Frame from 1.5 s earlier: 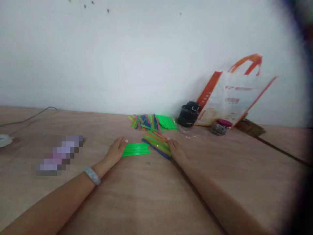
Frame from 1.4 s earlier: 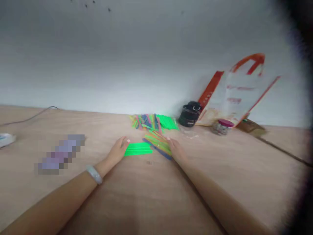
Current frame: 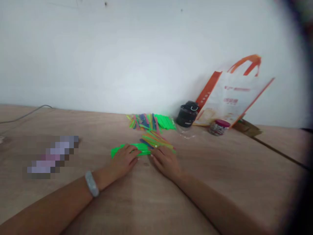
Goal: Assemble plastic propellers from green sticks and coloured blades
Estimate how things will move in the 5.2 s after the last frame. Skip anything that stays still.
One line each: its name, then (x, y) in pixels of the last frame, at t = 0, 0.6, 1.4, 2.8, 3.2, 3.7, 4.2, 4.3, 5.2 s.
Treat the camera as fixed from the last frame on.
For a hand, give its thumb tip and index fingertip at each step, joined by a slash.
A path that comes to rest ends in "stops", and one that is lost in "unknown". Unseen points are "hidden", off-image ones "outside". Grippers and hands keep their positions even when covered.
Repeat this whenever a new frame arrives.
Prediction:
blue propeller blade: (150, 146) (153, 149) (148, 148) (147, 147) (147, 148) (146, 148) (147, 149) (147, 149) (108, 126)
green stick: hidden hidden (142, 156) (143, 152) (143, 152) (142, 152) (143, 152) (143, 152) (106, 129)
left hand: (139, 160)/(142, 155) (140, 156)/(138, 156) (137, 157)/(142, 152) (137, 158)/(143, 154) (137, 158)/(143, 153) (136, 158)/(142, 153) (133, 158)/(142, 154) (134, 158)/(142, 154) (103, 136)/(107, 133)
right hand: (153, 157)/(150, 154) (156, 150)/(155, 150) (151, 152)/(147, 151) (150, 153)/(145, 149) (150, 153)/(145, 149) (150, 155)/(143, 150) (149, 155)/(143, 151) (148, 156)/(143, 151) (154, 148)/(149, 146)

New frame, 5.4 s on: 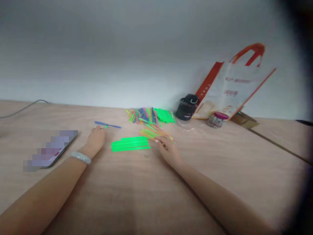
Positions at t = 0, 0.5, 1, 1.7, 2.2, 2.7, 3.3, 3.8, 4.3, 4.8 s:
green stick: (106, 127) (95, 138) stops
orange propeller blade: hidden hidden hidden (151, 142) (147, 140) (147, 142) (131, 131) (103, 126) stops
green stick: hidden hidden (139, 151) (144, 146) (145, 145) (143, 145) (119, 135) (102, 128) (102, 128) (94, 141)
left hand: (102, 132)/(104, 134) (120, 136)/(121, 133) (137, 152)/(136, 151) (139, 150)/(144, 145) (138, 151)/(145, 145) (136, 152)/(143, 148) (127, 139)/(132, 133) (102, 131)/(102, 129) (103, 130)/(101, 128) (137, 151)/(139, 149)
right hand: (157, 140)/(153, 138) (159, 142)/(158, 140) (158, 142)/(157, 143) (153, 143)/(150, 142) (150, 147)/(145, 144) (149, 149)/(143, 144) (150, 145)/(146, 138) (149, 147)/(144, 144) (159, 141)/(157, 139) (157, 142)/(156, 140)

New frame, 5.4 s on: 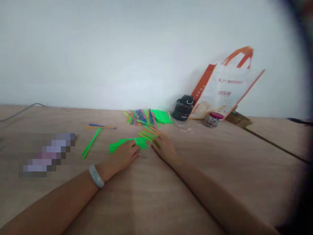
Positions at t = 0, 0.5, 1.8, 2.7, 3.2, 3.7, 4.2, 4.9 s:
yellow propeller blade: (150, 139) (148, 139) (144, 142) (104, 128) stops
green stick: (136, 151) (139, 153) (140, 146) (103, 130) (94, 144) stops
yellow propeller blade: hidden hidden hidden hidden hidden (152, 138) (152, 138) (145, 143)
green stick: hidden hidden hidden hidden hidden hidden (133, 150) (140, 146)
left hand: (139, 154)/(139, 151) (138, 153)/(138, 152) (135, 152)/(141, 149) (102, 132)/(104, 131) (130, 149)/(130, 147) (131, 150)/(130, 149) (131, 150)/(130, 150) (135, 153)/(141, 147)
right hand: (153, 143)/(153, 142) (152, 143)/(148, 142) (147, 149)/(141, 148) (149, 143)/(146, 141) (159, 141)/(157, 138) (157, 141)/(157, 139) (159, 140)/(157, 140) (147, 144)/(145, 143)

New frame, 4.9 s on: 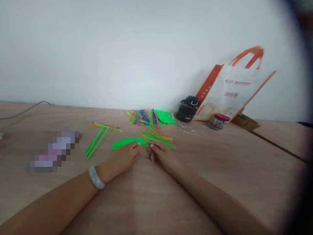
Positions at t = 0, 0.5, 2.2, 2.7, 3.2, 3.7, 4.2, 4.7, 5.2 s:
yellow propeller blade: (149, 144) (146, 143) hidden (106, 127) stops
green stick: (144, 147) (143, 146) hidden (103, 131) (94, 143) stops
yellow propeller blade: hidden hidden hidden hidden (155, 138) (155, 139) (150, 142) (147, 144) (146, 143)
green stick: hidden hidden hidden hidden hidden (129, 149) (129, 153) (144, 148) (142, 147)
right hand: (151, 145)/(148, 144) (148, 147)/(144, 146) (161, 139)/(157, 136) (161, 141)/(159, 138) (161, 142)/(161, 142) (161, 141)/(160, 143) (155, 146)/(152, 144) (151, 149)/(146, 149) (148, 150)/(143, 150)

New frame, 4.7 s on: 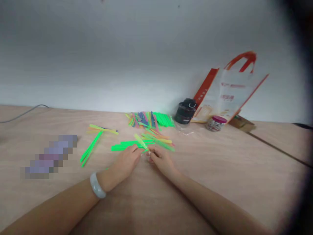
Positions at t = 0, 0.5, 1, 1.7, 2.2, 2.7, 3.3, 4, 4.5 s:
yellow propeller blade: (146, 148) (145, 147) (144, 147) (104, 129) (100, 130) (103, 131) stops
green stick: (143, 151) (141, 150) (140, 150) (101, 131) (97, 139) (92, 148) stops
green propeller blade: hidden hidden hidden hidden hidden (155, 141) (156, 142) (151, 142) (146, 145)
green stick: hidden hidden hidden hidden hidden hidden (138, 157) (142, 161) (145, 150)
left hand: (140, 155)/(144, 153) (137, 155)/(142, 155) (137, 154)/(141, 154) (103, 134)/(105, 134) (111, 136)/(110, 134) (133, 153)/(135, 150) (137, 157)/(137, 154) (144, 161)/(143, 161) (141, 154)/(145, 150)
right hand: (150, 153)/(145, 153) (147, 154)/(142, 154) (146, 155)/(141, 152) (149, 149)/(145, 145) (161, 142)/(158, 139) (158, 145)/(156, 144) (158, 145)/(158, 145) (156, 148)/(151, 143) (149, 149)/(144, 146)

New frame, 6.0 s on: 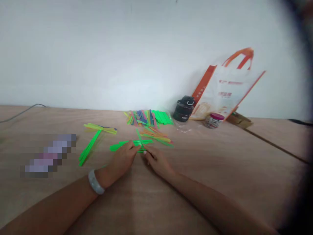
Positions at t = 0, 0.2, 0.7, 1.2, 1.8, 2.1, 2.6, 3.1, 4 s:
green propeller blade: (142, 144) (141, 144) (99, 127) (100, 128) (101, 129) (101, 129) (101, 129) (101, 129) hidden
green stick: (139, 147) (139, 146) (97, 128) (94, 137) (90, 149) (90, 149) (90, 149) (90, 149) hidden
green propeller blade: (160, 142) (160, 142) (160, 142) (159, 141) (158, 140) (155, 140) (144, 144) (142, 145) (103, 132)
green stick: hidden hidden (129, 152) (129, 152) (127, 156) (127, 156) (143, 148) (139, 148) (101, 134)
left hand: (136, 151)/(139, 149) (135, 150)/(138, 149) (100, 132)/(101, 131) unknown
right hand: (145, 152)/(138, 146) (144, 151)/(138, 144) (147, 147)/(144, 141) (162, 138)/(158, 136) (160, 141)/(159, 143) (158, 141)/(156, 141) (148, 147)/(144, 151) (147, 151)/(141, 151) (149, 146)/(145, 142)

